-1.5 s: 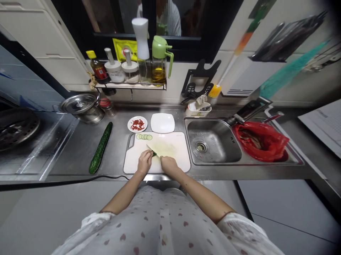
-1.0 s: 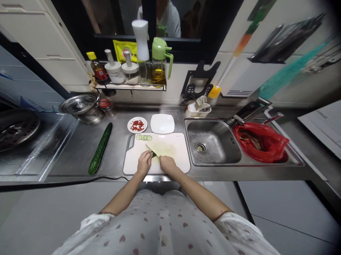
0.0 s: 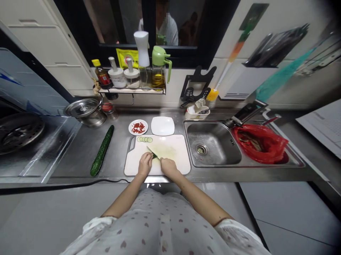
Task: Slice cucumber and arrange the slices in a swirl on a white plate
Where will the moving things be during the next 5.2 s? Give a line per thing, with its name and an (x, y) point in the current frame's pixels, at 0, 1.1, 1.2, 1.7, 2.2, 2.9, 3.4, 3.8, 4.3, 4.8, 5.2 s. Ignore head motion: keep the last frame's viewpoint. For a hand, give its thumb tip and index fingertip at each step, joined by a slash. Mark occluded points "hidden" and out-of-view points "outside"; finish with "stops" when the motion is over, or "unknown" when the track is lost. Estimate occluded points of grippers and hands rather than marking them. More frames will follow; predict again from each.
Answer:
kitchen knife: (157, 156) (161, 159) (162, 160) (167, 162) (167, 157) (170, 158) (176, 155) stops
thin cucumber slice: hidden hidden hidden hidden (165, 152) (162, 151) (153, 143) (152, 140) stops
left hand: (151, 157)/(154, 155) (151, 156)/(154, 156) (151, 156)/(153, 156) (151, 157)/(152, 153) (151, 156)/(151, 152) (165, 151)/(165, 149) (151, 142)/(150, 142) (150, 141)/(149, 137) (149, 143)/(150, 140) stops
right hand: (165, 163)/(161, 162) (169, 167)/(166, 166) (170, 168)/(167, 168) (174, 169)/(174, 169) (173, 166)/(173, 160) (173, 165)/(173, 157) (181, 164)/(182, 159) (182, 165)/(183, 160) (181, 164)/(181, 158) (180, 165)/(181, 161) (180, 163)/(179, 160)

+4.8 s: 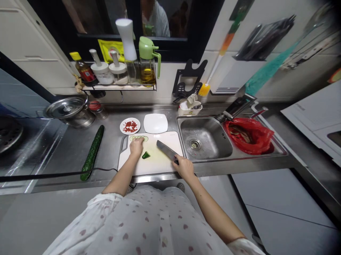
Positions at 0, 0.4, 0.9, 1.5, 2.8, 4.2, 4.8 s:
kitchen knife: (170, 153) (169, 153) (167, 154) (157, 155) (150, 154) (148, 152) (148, 151)
left hand: (141, 141)/(145, 139) (142, 143)/(143, 141) (140, 152)/(141, 150) (145, 155)/(147, 153) (145, 155)/(147, 156) stops
right hand: (174, 162)/(175, 158) (174, 161)/(173, 157) (172, 161)/(173, 159) (163, 162)/(164, 163) (158, 164)/(156, 164) (156, 163)/(153, 162) (155, 161)/(153, 161)

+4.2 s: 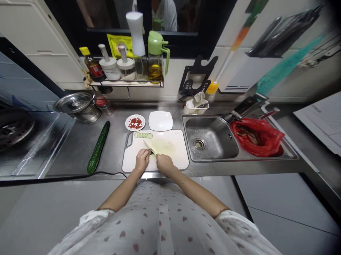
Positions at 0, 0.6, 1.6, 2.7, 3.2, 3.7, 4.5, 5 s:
kitchen knife: (152, 149) (152, 148) (153, 149) (152, 148) (155, 152) (160, 157) (164, 162) (164, 159)
right hand: (160, 160)/(157, 159) (159, 159)/(157, 158) (160, 159)/(157, 158) (159, 157)/(157, 157) (162, 162)/(159, 161) (166, 166)/(165, 166) (172, 170)/(170, 171) (171, 167)/(172, 166)

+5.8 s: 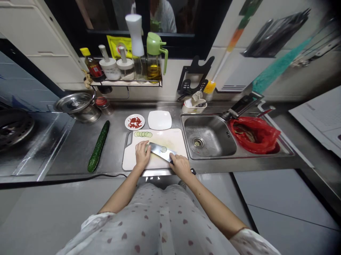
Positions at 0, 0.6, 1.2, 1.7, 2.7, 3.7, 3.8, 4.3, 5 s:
kitchen knife: (165, 154) (166, 152) (168, 149) (161, 151) (157, 152) (154, 150) stops
thin cucumber slice: (164, 149) (142, 139) (118, 127) stops
left hand: (150, 146)/(149, 141) (139, 136)/(138, 136) (145, 145)/(145, 144) (150, 150)/(151, 149) stops
right hand: (171, 163)/(171, 155) (173, 162)/(172, 154) (173, 157)/(174, 158) (166, 158)/(167, 159) (166, 161)/(163, 160) (163, 159)/(160, 159) stops

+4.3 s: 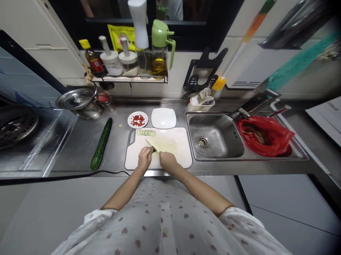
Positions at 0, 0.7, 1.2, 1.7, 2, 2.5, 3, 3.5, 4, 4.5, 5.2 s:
kitchen knife: (156, 148) (157, 150) (156, 148) (156, 148) (155, 148) (158, 151) (167, 157) (168, 152) (172, 156) (177, 152) (177, 151)
thin cucumber slice: hidden hidden hidden hidden hidden hidden hidden (166, 147) (168, 149) (162, 140) (156, 134)
left hand: (151, 150)/(154, 151) (151, 150)/(154, 151) (152, 150)/(154, 151) (152, 150)/(154, 151) (151, 150)/(154, 151) (151, 150)/(154, 151) (151, 150)/(153, 150) (148, 149)/(149, 147) (169, 147)/(169, 145) (161, 140)/(161, 140) (153, 133)/(153, 131)
right hand: (163, 157)/(161, 157) (164, 158)/(162, 158) (163, 156)/(161, 157) (163, 156)/(160, 156) (162, 156)/(160, 156) (165, 158)/(162, 157) (175, 165)/(174, 165) (175, 162)/(175, 157) (175, 163)/(176, 156) (182, 162)/(184, 155) (182, 161)/(182, 154)

